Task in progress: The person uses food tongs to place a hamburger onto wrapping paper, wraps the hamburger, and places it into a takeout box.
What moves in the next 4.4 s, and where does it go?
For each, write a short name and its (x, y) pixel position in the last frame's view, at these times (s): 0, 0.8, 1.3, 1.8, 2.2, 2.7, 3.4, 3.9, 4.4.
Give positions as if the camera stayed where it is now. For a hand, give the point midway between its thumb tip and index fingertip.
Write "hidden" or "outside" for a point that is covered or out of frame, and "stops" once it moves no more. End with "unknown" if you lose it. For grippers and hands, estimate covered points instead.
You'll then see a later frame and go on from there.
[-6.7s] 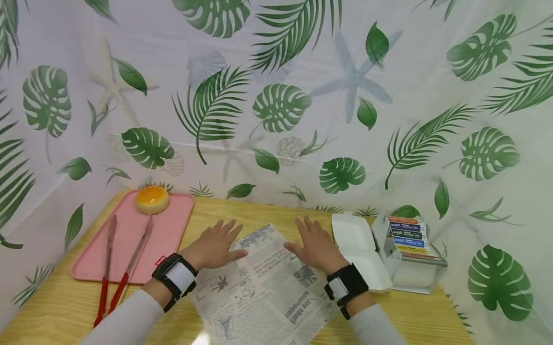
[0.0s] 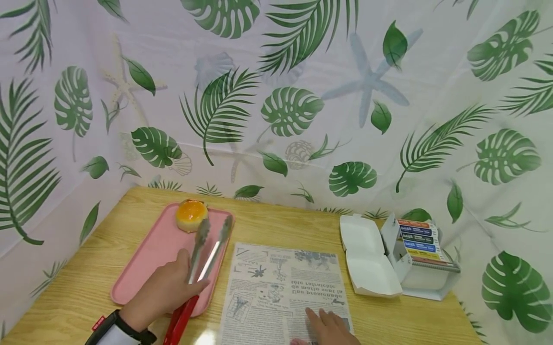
red-handled metal tongs: (197, 283) (281, 275) (285, 267) (282, 250) (255, 244) (234, 239) (221, 243) (221, 243) (266, 252)
hamburger: (191, 216) (191, 216) (191, 216) (191, 216) (191, 216) (191, 216) (190, 218) (191, 216) (227, 218)
left hand: (217, 266) (288, 261) (264, 271) (210, 301) (202, 305) (200, 304) stops
right hand: (302, 311) (284, 290) (298, 276) (297, 258) (277, 251) (256, 247) (243, 252) (246, 250) (289, 261)

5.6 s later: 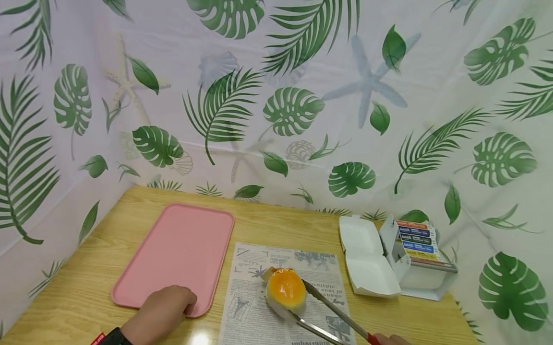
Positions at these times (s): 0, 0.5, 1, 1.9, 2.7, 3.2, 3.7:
red-handled metal tongs: hidden hidden hidden (270, 246) (237, 228) (219, 225) (223, 227)

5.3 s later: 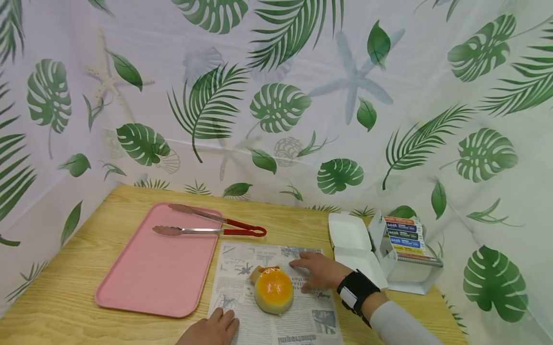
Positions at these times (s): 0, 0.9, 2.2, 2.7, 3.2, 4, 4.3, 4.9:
hamburger: (274, 290) (280, 296) (284, 299) stops
left hand: (250, 330) (246, 317) unknown
right hand: (302, 269) (312, 288) (319, 308) stops

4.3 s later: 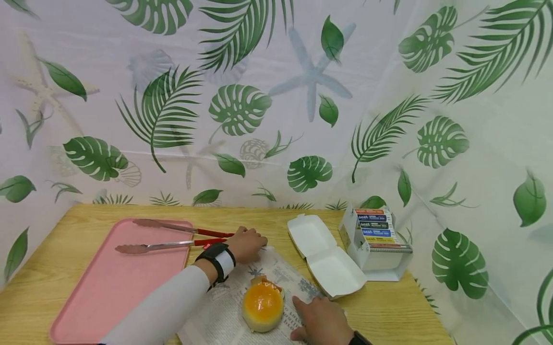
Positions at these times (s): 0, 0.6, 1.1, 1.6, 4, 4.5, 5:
newsprint wrapping paper: (257, 307) (253, 313) (253, 320) (255, 321) (265, 321) (266, 317) (257, 311)
hamburger: (263, 305) (263, 305) (263, 305) (265, 319) (268, 319) (268, 321) hidden
left hand: (272, 246) (272, 259) (270, 293) (269, 305) (276, 305) (274, 307) (267, 288)

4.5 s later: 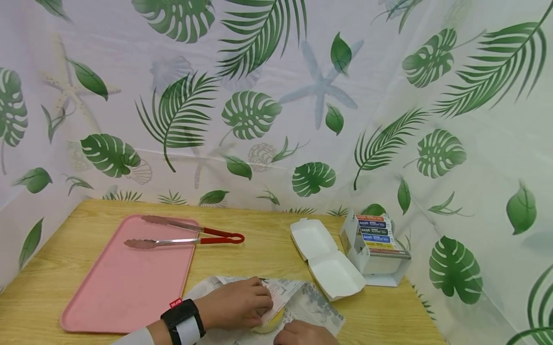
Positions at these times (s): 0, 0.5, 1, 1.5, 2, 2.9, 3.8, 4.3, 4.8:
newsprint wrapping paper: (270, 314) (261, 308) (260, 304) (261, 303) (262, 303) (266, 304) (268, 303) (269, 305) (269, 310)
left hand: (277, 305) (271, 286) (269, 268) (266, 270) (262, 269) (279, 283) (277, 288) (277, 289) (275, 294)

